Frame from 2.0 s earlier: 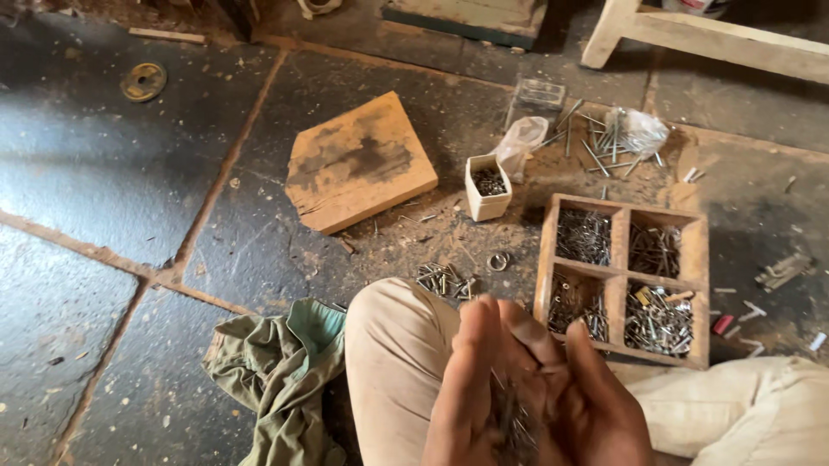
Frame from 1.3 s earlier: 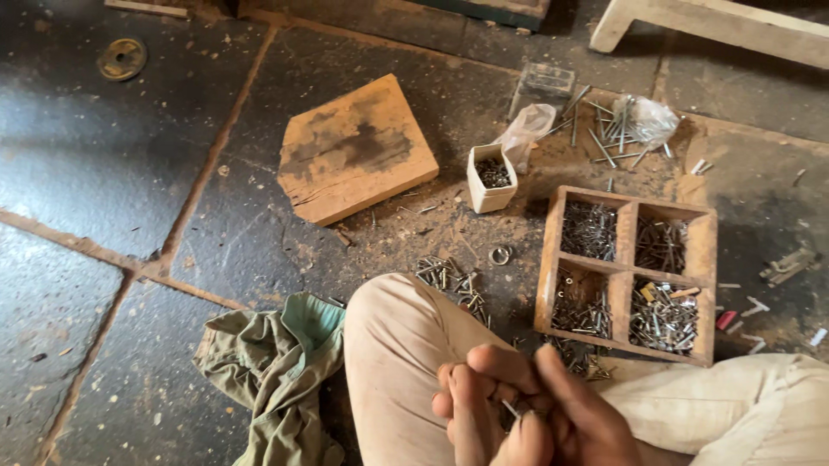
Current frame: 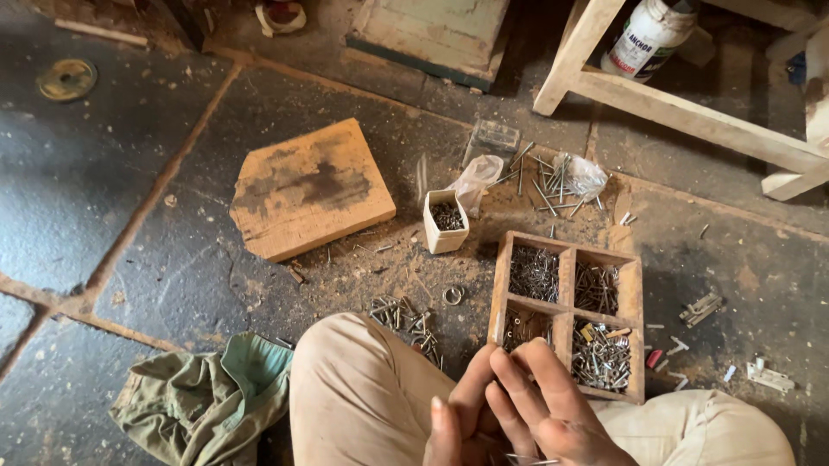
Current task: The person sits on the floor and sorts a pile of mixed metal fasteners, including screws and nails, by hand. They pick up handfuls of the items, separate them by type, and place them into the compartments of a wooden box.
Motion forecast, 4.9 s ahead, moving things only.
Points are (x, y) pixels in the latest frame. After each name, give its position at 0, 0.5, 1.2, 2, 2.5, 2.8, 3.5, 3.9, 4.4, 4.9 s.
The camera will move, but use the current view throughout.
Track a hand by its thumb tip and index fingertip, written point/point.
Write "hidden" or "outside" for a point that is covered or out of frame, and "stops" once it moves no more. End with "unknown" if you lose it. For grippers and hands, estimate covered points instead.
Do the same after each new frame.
handful of dark nails: (528, 458) (540, 449) (554, 438) (567, 333) (573, 283) stops
left hand: (435, 395)/(495, 353) (467, 376)/(514, 367) (587, 398)/(606, 413) outside/(619, 422) (470, 347)/(463, 328) (493, 349)/(491, 335) (518, 333)/(505, 306) (516, 341)/(507, 317) (531, 333)/(500, 315) (534, 337)/(507, 316)
right hand: (499, 410)/(529, 353) (482, 428)/(489, 386) (581, 413)/(550, 396) (604, 393)/(574, 387) (593, 250)/(572, 251) (608, 299)/(598, 289) (602, 324)/(595, 321) (601, 326)/(591, 325) (615, 307)/(618, 316) (597, 302)/(601, 314)

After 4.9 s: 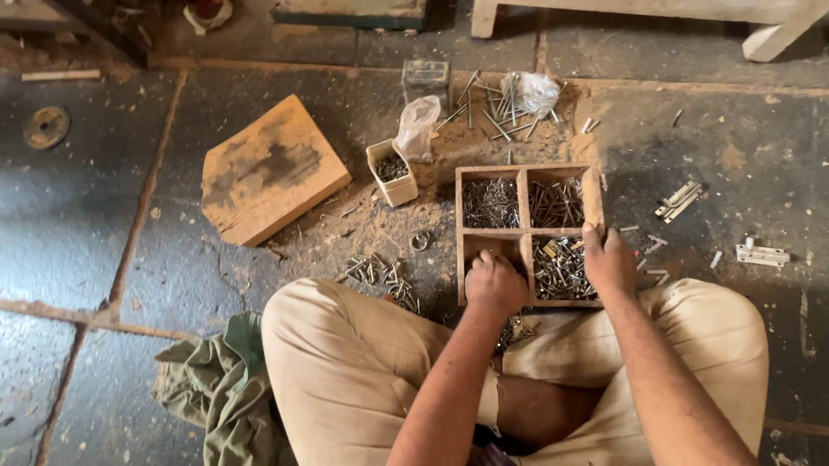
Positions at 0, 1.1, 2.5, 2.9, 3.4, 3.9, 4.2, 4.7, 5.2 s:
wooden four-compartment box: (527, 233) (522, 241) (523, 241) (521, 236) (523, 212) stops
handful of mixed screws and fasteners: hidden (493, 280) (488, 273) (488, 267) (500, 247) (509, 245) (520, 246) (529, 255) (534, 251)
left hand: (520, 279)/(494, 265) (519, 281)/(501, 284) (516, 280)/(495, 296) (514, 268)/(500, 280) (487, 220)/(494, 230) (514, 222)/(512, 247) (521, 227)/(517, 242) (538, 264)/(537, 250) (520, 249)/(521, 238)
right hand: (587, 228)/(599, 239) (581, 231)/(597, 242) (580, 237)/(589, 257) (591, 234)/(593, 243) (550, 239)/(518, 237) (535, 234)/(524, 246) (537, 235)/(523, 238) (536, 232)/(523, 230) (535, 236)/(522, 230)

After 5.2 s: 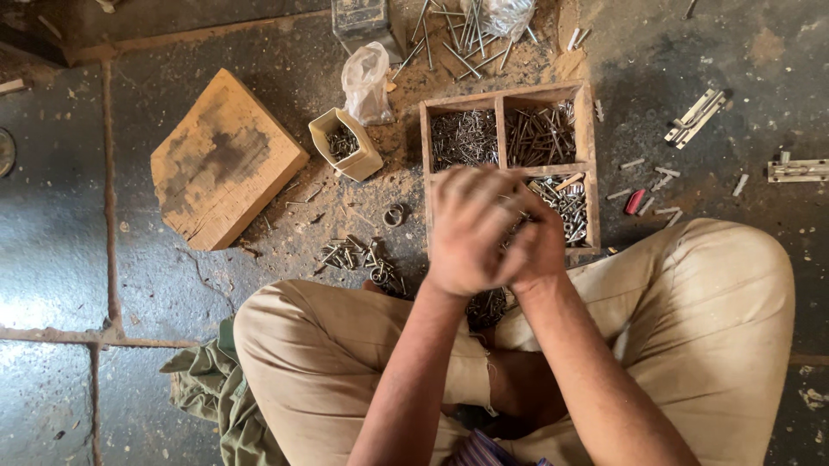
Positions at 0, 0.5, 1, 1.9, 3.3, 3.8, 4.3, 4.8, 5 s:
handful of mixed screws and fasteners: (514, 228) (534, 226) (479, 303) (474, 293) (466, 263) (474, 266) (472, 262) (475, 259) (483, 261)
small white plastic wall plug: hidden hidden hidden (460, 294) (507, 324) hidden hidden hidden hidden
long metal screw: hidden hidden hidden hidden (469, 241) (443, 261) (442, 259) hidden hidden
left hand: (502, 216)/(502, 200) (393, 214)/(461, 184) (398, 245)/(463, 194) (430, 250)/(469, 227) (421, 233)/(468, 212) (436, 226)/(479, 205) (429, 223)/(470, 206) (431, 222)/(474, 205) (446, 221)/(485, 208)
right hand: (524, 187)/(505, 184) (572, 173)/(543, 171) (566, 296)/(493, 271) (577, 310)/(498, 271) (533, 325)/(518, 297) (452, 267)/(442, 243) (459, 264)/(458, 247) (494, 248)/(487, 225) (487, 241)/(474, 225)

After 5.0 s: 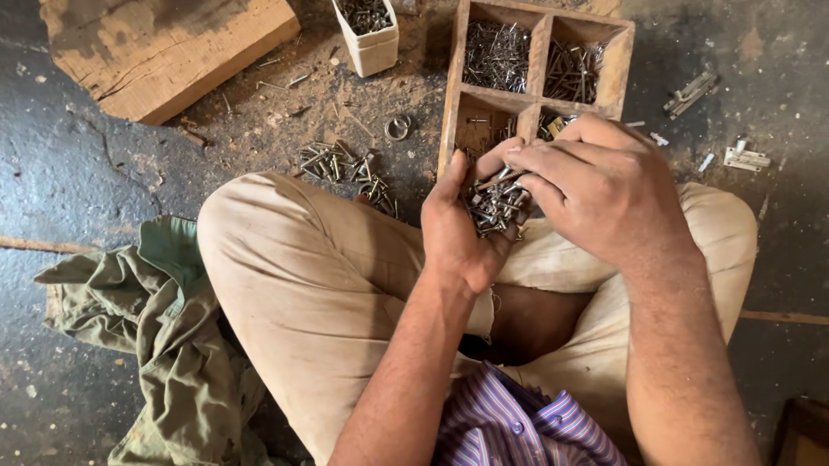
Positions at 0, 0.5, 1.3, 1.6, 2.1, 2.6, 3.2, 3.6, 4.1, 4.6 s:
right hand: (522, 177)/(518, 156) (582, 216)/(585, 210) (529, 198)/(532, 187) (541, 213)/(543, 195) (527, 216)/(530, 200) (512, 211)/(517, 188) (507, 224)/(511, 200) (508, 236)/(515, 203) (536, 237)/(537, 205) (501, 232)/(501, 209)

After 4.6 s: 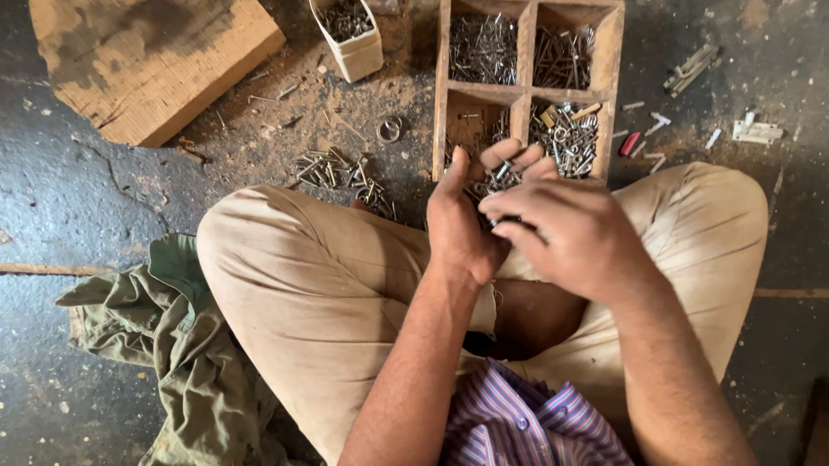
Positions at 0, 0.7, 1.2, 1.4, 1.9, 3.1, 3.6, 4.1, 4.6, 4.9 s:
handful of mixed screws and fasteners: (496, 192) (491, 192) (503, 192) (502, 193) (508, 204) (504, 207) (503, 198) (497, 195) (500, 197) (504, 201)
left hand: (454, 152)/(513, 144) (448, 151)/(507, 145) (460, 156)/(521, 152) (460, 156)/(523, 151) (471, 157)/(522, 156) (474, 154)/(534, 151) (467, 147)/(528, 144) (459, 148)/(524, 139) (464, 150)/(523, 145) (475, 149)/(515, 153)
right hand: (496, 227)/(493, 204) (514, 236)/(516, 211) (501, 237)/(497, 215) (501, 231)/(496, 216) (535, 192)/(530, 166) (526, 197)/(523, 184) (544, 170)/(544, 161) (536, 206)/(538, 189) (540, 204)/(539, 182) (520, 178)/(509, 165)

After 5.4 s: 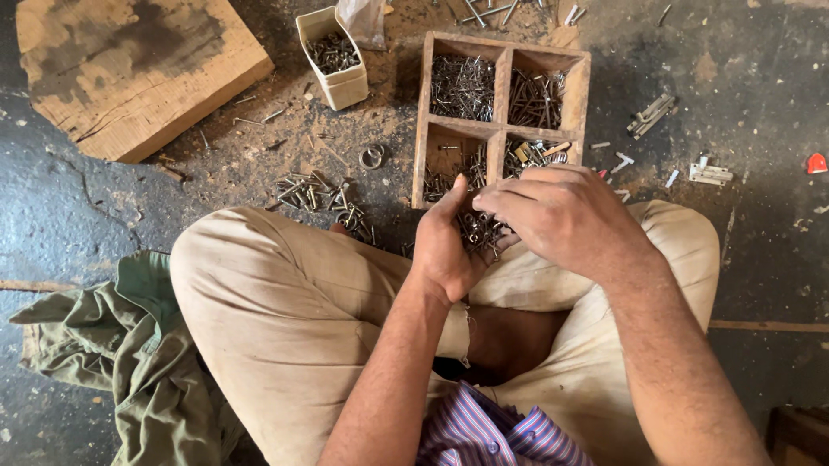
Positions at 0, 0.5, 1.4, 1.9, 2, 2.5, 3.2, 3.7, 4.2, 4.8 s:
right hand: (500, 208)/(484, 202) (518, 204)/(506, 196) (490, 195)/(492, 178) (529, 146)/(536, 131) (485, 213)/(488, 185) (480, 217)/(482, 184) (480, 231)/(481, 191) (538, 159)/(538, 147) (501, 221)/(507, 191) (494, 210)/(496, 187)

